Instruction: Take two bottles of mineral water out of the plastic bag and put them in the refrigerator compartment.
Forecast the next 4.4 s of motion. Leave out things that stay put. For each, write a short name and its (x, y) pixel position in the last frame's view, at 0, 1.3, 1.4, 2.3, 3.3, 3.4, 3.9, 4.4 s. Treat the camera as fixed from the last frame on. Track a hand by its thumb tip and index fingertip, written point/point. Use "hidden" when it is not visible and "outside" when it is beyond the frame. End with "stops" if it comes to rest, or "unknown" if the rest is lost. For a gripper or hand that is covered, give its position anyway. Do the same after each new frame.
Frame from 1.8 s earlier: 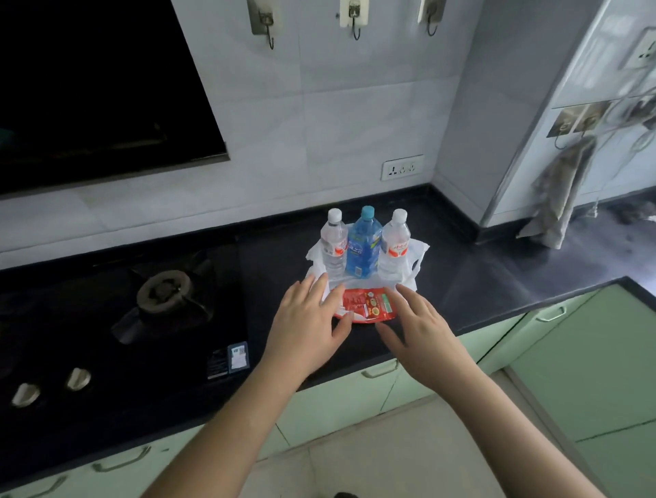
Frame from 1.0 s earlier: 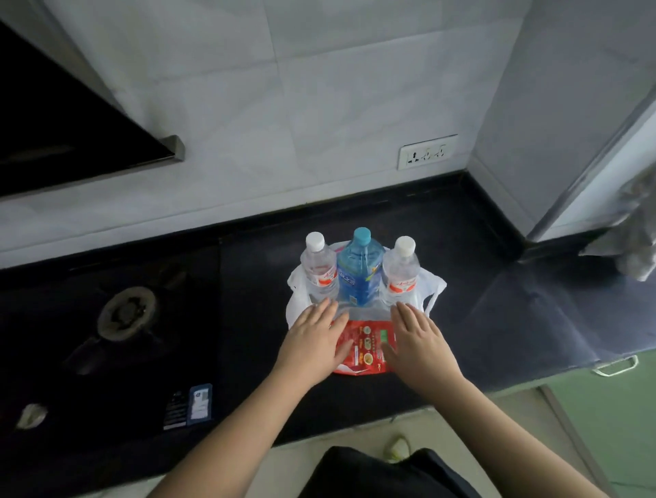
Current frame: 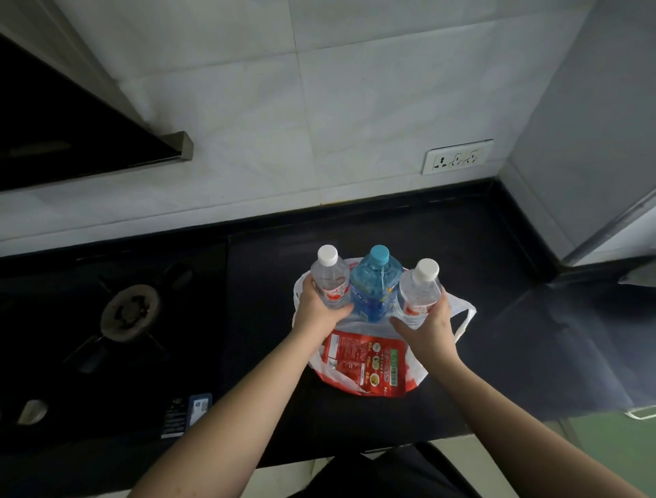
clear water bottle with red and white label: (332, 280) (247, 270) (226, 281) (212, 337) outside outside hidden hidden
clear water bottle with red and white label: (418, 295) (421, 284) (424, 293) (404, 363) outside outside outside hidden
left hand: (356, 303)/(326, 273) (247, 282)/(271, 243) (192, 280)/(261, 247) (178, 361)/(267, 308) outside outside unknown
right hand: (390, 319)/(426, 281) (416, 279)/(399, 266) (456, 273)/(399, 273) (416, 386)/(368, 315) outside outside unknown

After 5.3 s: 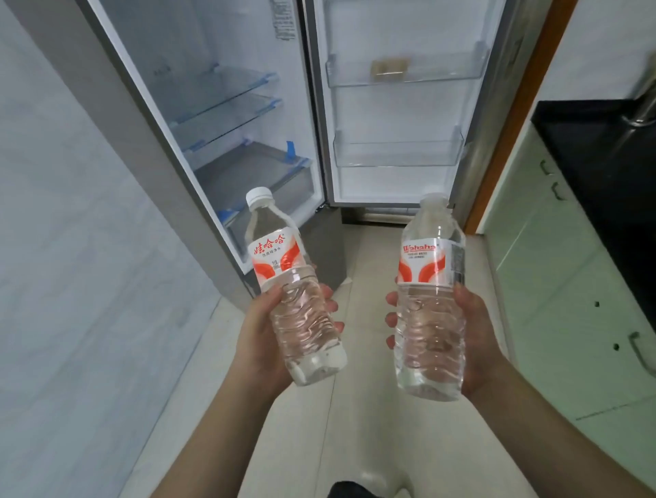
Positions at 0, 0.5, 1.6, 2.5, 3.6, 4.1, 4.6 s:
clear water bottle with red and white label: (293, 290) (306, 217) (263, 101) (221, 72) (170, 52) (165, 51) (159, 48)
clear water bottle with red and white label: (432, 298) (414, 215) (331, 106) (269, 50) (204, 38) (191, 40) (188, 39)
left hand: (297, 291)/(322, 278) (303, 219)/(330, 220) (264, 100)/(278, 110) (237, 77)/(222, 79) (187, 62)/(172, 57) (181, 60)/(161, 58) (176, 57)/(151, 54)
right hand: (445, 291)/(391, 284) (416, 202)/(374, 215) (330, 103)/(305, 116) (265, 55)/(259, 60) (200, 53)/(201, 43) (188, 55)/(189, 44) (188, 55)/(188, 48)

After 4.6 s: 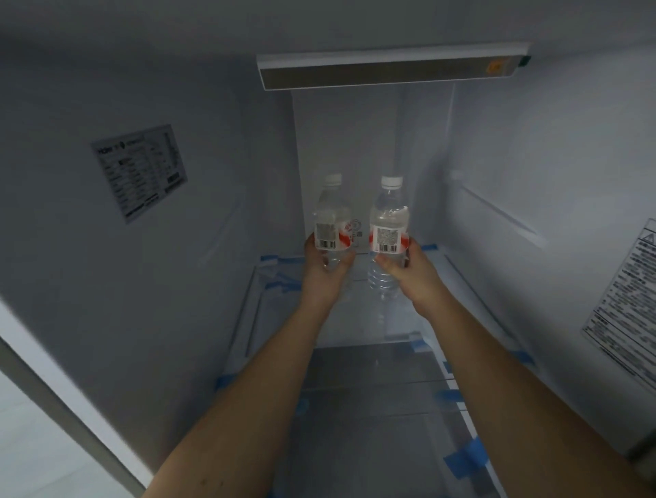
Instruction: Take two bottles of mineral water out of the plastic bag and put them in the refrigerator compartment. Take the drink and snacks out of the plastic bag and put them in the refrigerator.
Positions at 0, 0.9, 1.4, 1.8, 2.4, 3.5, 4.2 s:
left hand: (354, 252)/(325, 232) (346, 267)/(320, 234) (341, 310)/(326, 275) (335, 377)/(332, 329) outside/(409, 491) unknown
right hand: (374, 254)/(389, 236) (373, 253)/(392, 231) (390, 284)/(418, 271) (382, 372)/(396, 339) outside unknown

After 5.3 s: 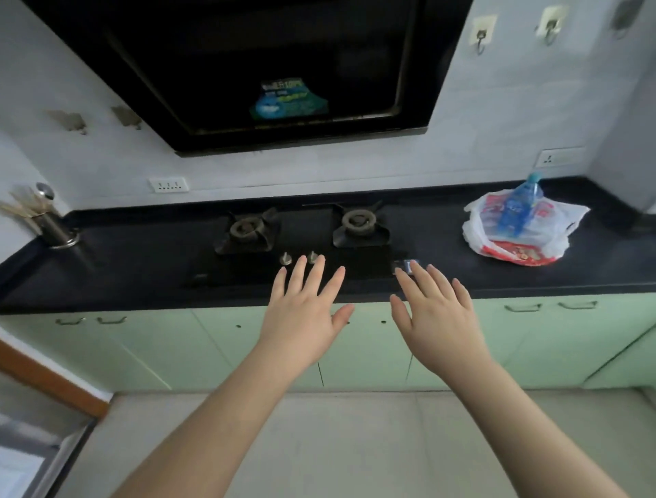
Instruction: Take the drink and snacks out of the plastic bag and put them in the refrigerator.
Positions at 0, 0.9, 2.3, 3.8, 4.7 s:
red snack packet: (518, 251) (518, 251) (518, 251) (518, 251) (556, 210)
left hand: (351, 300)/(342, 262) (420, 243)/(425, 221) (512, 225)/(514, 209) (507, 235)/(498, 218) (533, 213)/(510, 210)
right hand: (395, 296)/(399, 272) (455, 253)/(473, 238) (541, 229)/(546, 221) (514, 252)/(509, 239) (568, 209)/(560, 211)

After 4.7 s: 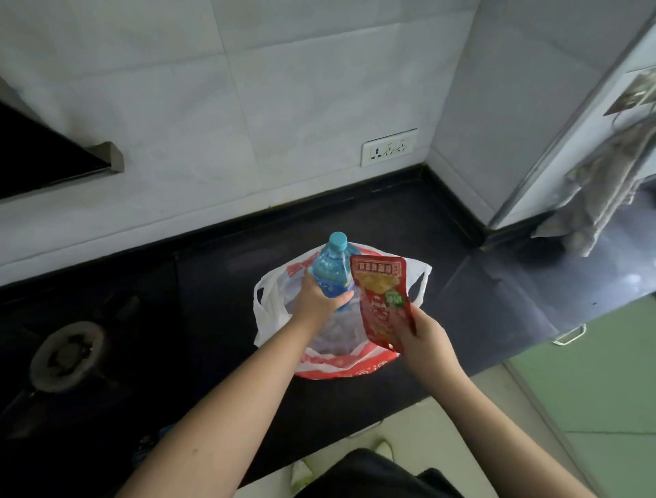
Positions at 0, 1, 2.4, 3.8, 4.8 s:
blue drink bottle: (333, 271) (331, 255) (136, 409) hidden hidden
red snack packet: (382, 301) (417, 317) (324, 321) outside hidden
left hand: (356, 292)/(330, 275) (346, 270)/(320, 239) (98, 446)/(171, 369) unknown
right hand: (396, 313)/(387, 309) (414, 313)/(418, 312) (320, 319)/(328, 310) outside unknown

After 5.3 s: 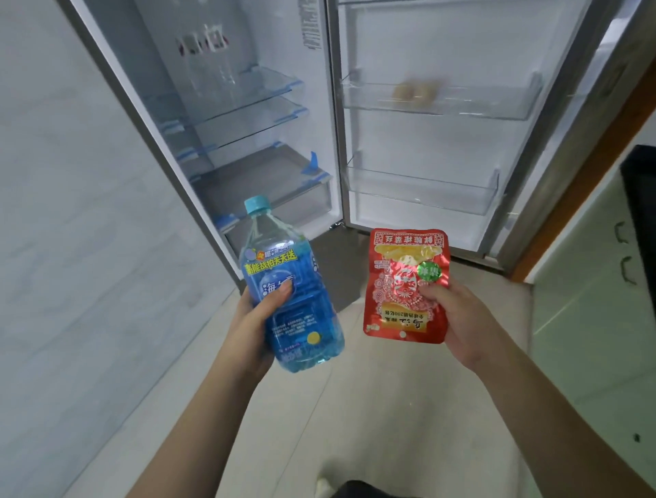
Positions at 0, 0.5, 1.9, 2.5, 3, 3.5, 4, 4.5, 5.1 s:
blue drink bottle: (289, 290) (241, 218) (227, 153) (207, 139) (206, 127) (204, 129) (211, 115) (223, 88) (222, 50)
red snack packet: (406, 285) (303, 185) (268, 111) (246, 130) (245, 135) (233, 129) (228, 81) stops
left hand: (294, 287)/(295, 271) (244, 216)/(247, 210) (233, 142)/(231, 157) (206, 128)/(211, 142) (207, 114)/(206, 131) (205, 115)/(205, 134) (213, 104)/(212, 120) (229, 90)/(222, 92) (235, 56)/(218, 54)
right hand: (417, 283)/(411, 272) (345, 215)/(341, 209) (285, 163)/(284, 164) (275, 166)/(274, 170) (260, 171)/(262, 175) (252, 164)/(251, 167) (252, 135)/(246, 137) (237, 99)/(233, 84) (236, 74)/(233, 50)

